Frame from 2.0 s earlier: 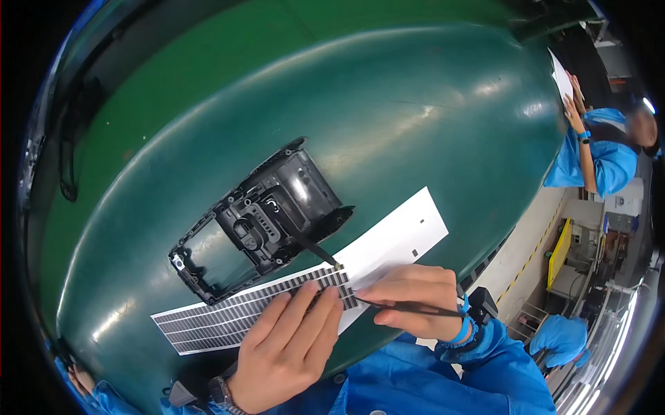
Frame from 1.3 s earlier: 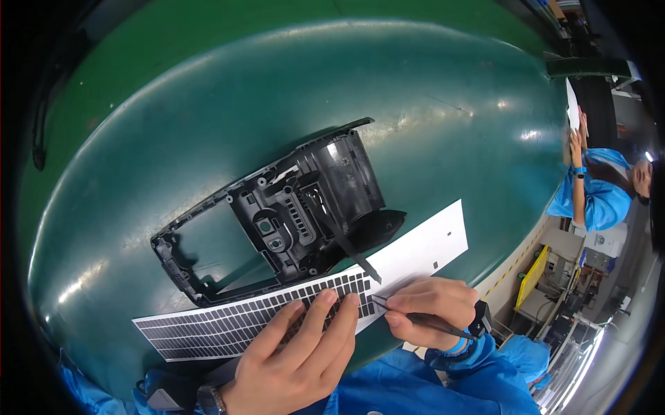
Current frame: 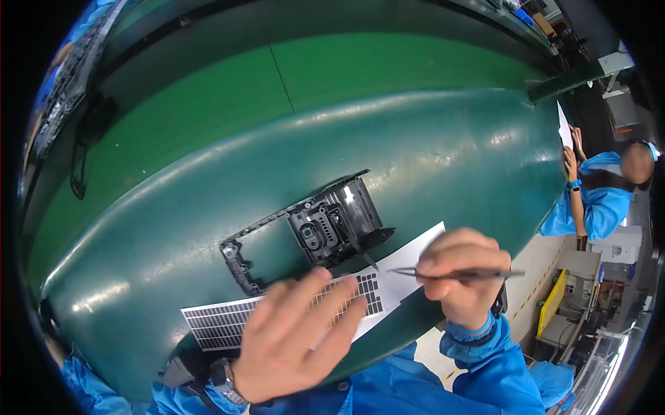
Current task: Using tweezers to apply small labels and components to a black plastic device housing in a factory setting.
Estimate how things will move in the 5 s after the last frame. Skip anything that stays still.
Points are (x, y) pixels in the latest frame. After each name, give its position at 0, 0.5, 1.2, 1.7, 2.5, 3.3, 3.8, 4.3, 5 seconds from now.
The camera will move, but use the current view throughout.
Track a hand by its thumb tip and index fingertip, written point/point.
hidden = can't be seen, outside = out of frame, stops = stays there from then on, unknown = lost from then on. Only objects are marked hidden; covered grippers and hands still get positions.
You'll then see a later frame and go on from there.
black tweezers: (455, 274) (379, 182) (375, 194) (374, 197) (414, 138) (372, 137) (349, 138) stops
black plastic device housing: (306, 233) (318, 240) (314, 237) (312, 242) (314, 225) (185, 146) (114, 96) stops
left hand: (341, 328)/(352, 302) (321, 275)/(297, 203) (325, 275)/(300, 204) (322, 275)/(305, 217) (293, 263)/(276, 210) (250, 117)/(247, 55) (258, 199)/(254, 152) (275, 211)/(269, 162) (262, 218)/(260, 169)
right hand: (414, 296)/(418, 263) (329, 201)/(334, 191) (327, 209)/(339, 197) (322, 211)/(331, 199) (390, 121)/(365, 116) (347, 132)/(362, 100) (319, 150)/(329, 112) outside outside

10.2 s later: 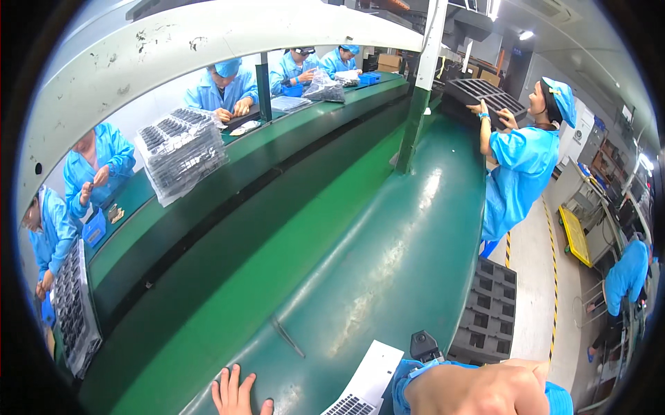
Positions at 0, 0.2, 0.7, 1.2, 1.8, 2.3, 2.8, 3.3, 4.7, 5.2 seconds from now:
left hand: (269, 401)/(252, 376) (269, 402)/(251, 378) (269, 402)/(249, 378) (274, 402)/(255, 379) (278, 397)/(259, 372) (279, 386)/(261, 362) (278, 391)/(259, 366) (275, 398)/(257, 375) (264, 394)/(250, 370) (267, 392)/(250, 368)
right hand: outside/(523, 401) outside/(525, 414) outside (541, 411)/outside outside/(507, 410) unknown

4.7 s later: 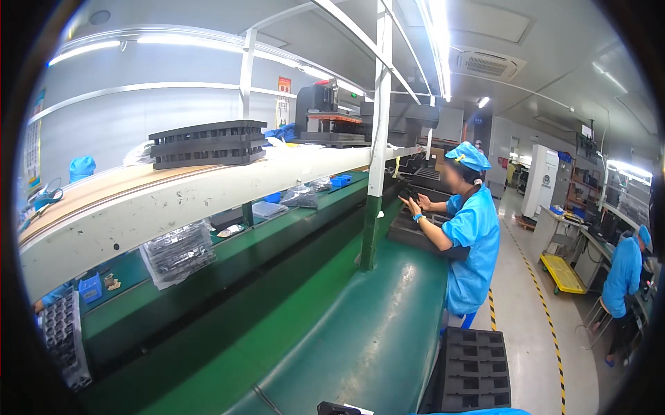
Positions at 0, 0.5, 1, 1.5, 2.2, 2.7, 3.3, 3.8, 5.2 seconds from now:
left hand: outside outside outside outside outside outside outside outside (188, 398)/(222, 392)
right hand: outside outside outside outside outside outside outside outside (179, 406)/(150, 409)

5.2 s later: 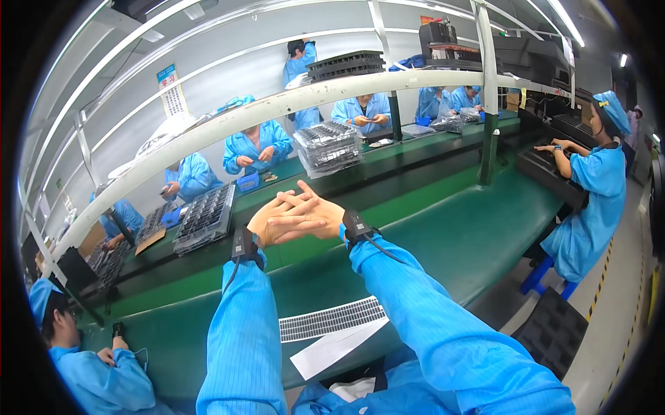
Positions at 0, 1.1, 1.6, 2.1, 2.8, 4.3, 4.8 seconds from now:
left hand: (302, 230)/(328, 224) (300, 214)/(298, 197) unknown

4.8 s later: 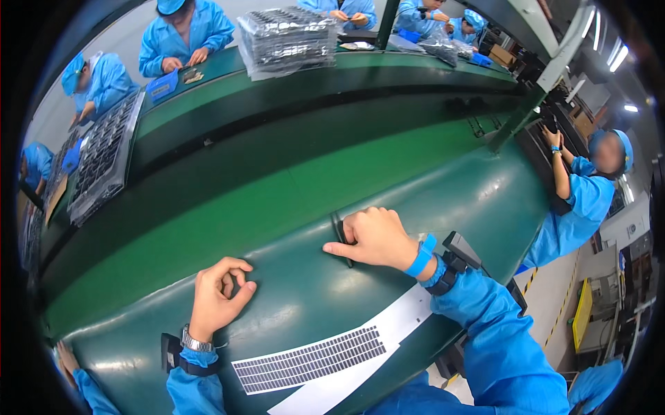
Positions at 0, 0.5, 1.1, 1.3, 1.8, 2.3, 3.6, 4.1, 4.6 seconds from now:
black tweezers: (342, 240) (328, 263) (359, 231) (392, 280) (407, 327) (400, 321) (399, 329) stops
left hand: (249, 284)/(246, 272) (259, 288)/(253, 279) (349, 375)/(357, 358) (342, 359)/(348, 347) (344, 356)/(342, 353) (346, 355)/(336, 355) (350, 352)/(342, 352) stops
right hand: (332, 248)/(361, 242) (337, 280)/(333, 267) (368, 244)/(354, 234) (413, 292)/(381, 295) (405, 335)/(405, 329) (388, 329)/(395, 325) (385, 333)/(396, 332) stops

